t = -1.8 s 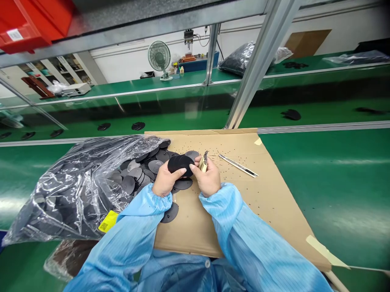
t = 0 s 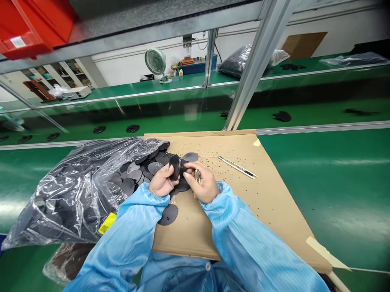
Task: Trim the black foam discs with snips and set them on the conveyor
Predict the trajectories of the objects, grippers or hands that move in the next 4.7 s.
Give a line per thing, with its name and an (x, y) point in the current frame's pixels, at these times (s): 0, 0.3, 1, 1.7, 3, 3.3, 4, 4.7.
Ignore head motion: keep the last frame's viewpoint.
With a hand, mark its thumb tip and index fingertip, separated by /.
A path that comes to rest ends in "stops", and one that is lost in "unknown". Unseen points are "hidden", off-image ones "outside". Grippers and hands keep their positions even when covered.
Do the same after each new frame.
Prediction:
metal snips with cream handles: (197, 175) (196, 179) (198, 174) (200, 175) (217, 167) (211, 166) (194, 174) (197, 166)
stack of black foam discs: (175, 167) (179, 171) (174, 167) (182, 173) (150, 128) stops
stack of black foam discs: (224, 114) (224, 114) (224, 114) (224, 114) hidden (222, 111) (185, 165) (174, 161)
left hand: (176, 168)/(179, 162) (179, 171)/(184, 164) (178, 169)/(170, 164) (180, 173)/(178, 174) unknown
right hand: (185, 174)/(184, 168) (186, 175)/(182, 174) (188, 169)/(184, 166) (192, 169)/(191, 167) (212, 160)/(213, 163) (203, 159)/(210, 159) (189, 173)/(185, 161) (187, 168)/(197, 159)

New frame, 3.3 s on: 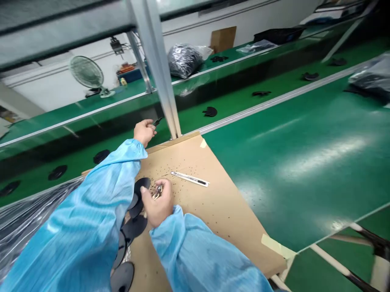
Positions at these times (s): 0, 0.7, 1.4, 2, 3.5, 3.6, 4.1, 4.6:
metal snips with cream handles: (157, 192) (134, 217) (141, 200) (121, 214) (122, 224) (121, 224) (124, 227) (134, 211)
stack of black foam discs: (157, 122) (97, 230) (90, 223) (80, 238) (73, 248) (72, 248) (73, 257) (69, 242)
left hand: (154, 127)/(154, 122) (129, 214)/(132, 203) (109, 210)/(109, 205) (109, 208)/(108, 208) (102, 207)/(108, 202) (102, 208)/(110, 202) (105, 215)/(115, 205) (94, 205)/(100, 203)
right hand: (145, 188)/(155, 184) (128, 218)/(119, 205) (130, 207)/(141, 189) (120, 221)/(119, 204) (119, 230)/(114, 217) (119, 233)/(112, 220) (125, 233)/(114, 227) (131, 220)/(123, 208)

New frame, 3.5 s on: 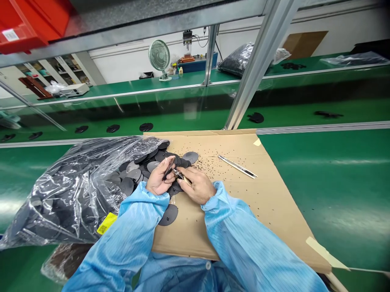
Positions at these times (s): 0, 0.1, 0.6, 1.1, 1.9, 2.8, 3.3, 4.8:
metal snips with cream handles: (181, 176) (180, 176) (182, 179) (190, 171) (198, 168) (198, 174) (201, 166) (197, 167)
stack of black foam discs: (169, 169) (169, 169) (170, 173) (167, 164) (168, 159) (174, 164) (177, 165) (180, 167)
left hand: (171, 158)/(174, 157) (172, 159)/(175, 157) (175, 163)/(178, 161) (165, 154)/(166, 156) (172, 159)/(170, 161) (184, 172)/(182, 164) (180, 165)/(178, 159) (183, 169)/(181, 163)
right hand: (179, 179)/(175, 169) (179, 181)/(174, 171) (182, 183)/(174, 176) (185, 178)/(182, 166) (191, 169)/(189, 162) (188, 173)/(187, 165) (190, 167)/(191, 162) (184, 169)/(188, 166)

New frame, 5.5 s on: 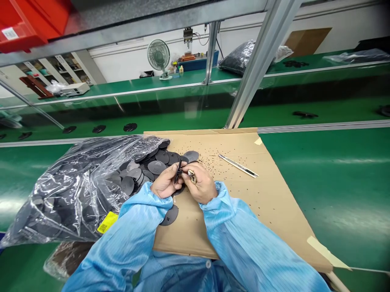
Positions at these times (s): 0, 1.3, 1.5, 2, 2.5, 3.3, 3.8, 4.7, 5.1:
metal snips with cream handles: (192, 175) (192, 174) (194, 171) (200, 166) (200, 164) (210, 166) (221, 166) (198, 167) (193, 170)
stack of black foam discs: (178, 171) (177, 172) (174, 165) (177, 163) (179, 162) (165, 137) (157, 123) stops
stack of black foam discs: (245, 118) (245, 118) (245, 118) (245, 118) (245, 118) (245, 118) (219, 135) (176, 163) (173, 164)
left hand: (177, 165)/(184, 164) (179, 165)/(180, 167) (180, 168)/(172, 159) (179, 165)/(173, 157) (180, 164)/(179, 160) (177, 119)/(173, 112) (227, 123)/(221, 116) (176, 159)/(175, 158) (174, 160)/(170, 157)
right hand: (184, 174)/(182, 171) (184, 172)/(181, 174) (185, 171)/(182, 167) (189, 166)/(189, 161) (189, 164)/(188, 161) (204, 161)/(202, 161) (217, 160)/(211, 162) (187, 168)/(191, 156) (185, 172)/(185, 158)

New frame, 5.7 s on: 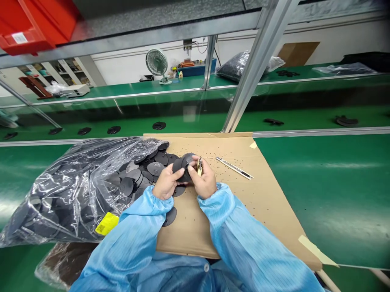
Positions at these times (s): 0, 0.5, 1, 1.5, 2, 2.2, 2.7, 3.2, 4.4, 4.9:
metal snips with cream handles: (200, 166) (188, 171) (188, 171) (188, 170) (189, 171) (185, 175) (181, 180) (182, 180) (210, 161) (200, 165)
stack of black foam discs: (183, 167) (171, 164) (170, 164) (169, 164) (170, 164) (168, 168) (168, 173) (171, 174) (182, 160) (182, 167)
left hand: (186, 169)/(184, 165) (174, 163)/(170, 164) (173, 163)/(168, 164) (173, 163)/(168, 163) (169, 157)/(167, 155) (170, 158)/(172, 159) (175, 159)/(176, 162) (176, 161)/(177, 163) (174, 164)/(168, 162) (184, 168)/(183, 163)
right hand: (191, 167)/(192, 157) (186, 174)/(183, 163) (187, 174)/(183, 163) (189, 174)/(183, 165) (186, 174)/(183, 165) (183, 179)/(178, 169) (182, 186)/(176, 177) (187, 185)/(180, 180) (199, 161)/(201, 156) (189, 168)/(190, 160)

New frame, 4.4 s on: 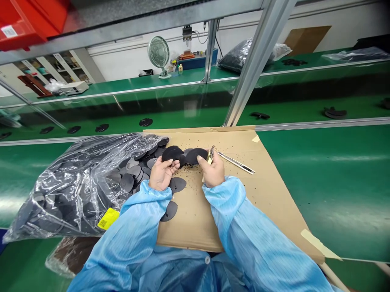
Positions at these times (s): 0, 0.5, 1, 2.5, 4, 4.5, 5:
metal snips with cream handles: (210, 156) (200, 160) (197, 163) (191, 173) hidden (227, 165) (216, 165)
stack of black foam discs: (182, 156) (182, 163) (181, 163) (180, 165) hidden hidden hidden
stack of black foam discs: (260, 116) (260, 116) (260, 116) (260, 116) (260, 116) (272, 116) (222, 153)
left hand: (174, 160)/(168, 157) (184, 164)/(183, 158) (185, 166)/(183, 159) (181, 162)/(184, 162) (264, 125)/(252, 124) (272, 113)/(264, 122) (209, 149)/(209, 152)
right hand: (199, 156)/(202, 151) (189, 164)/(190, 155) (184, 165)/(187, 160) (186, 170)/(180, 167) unknown

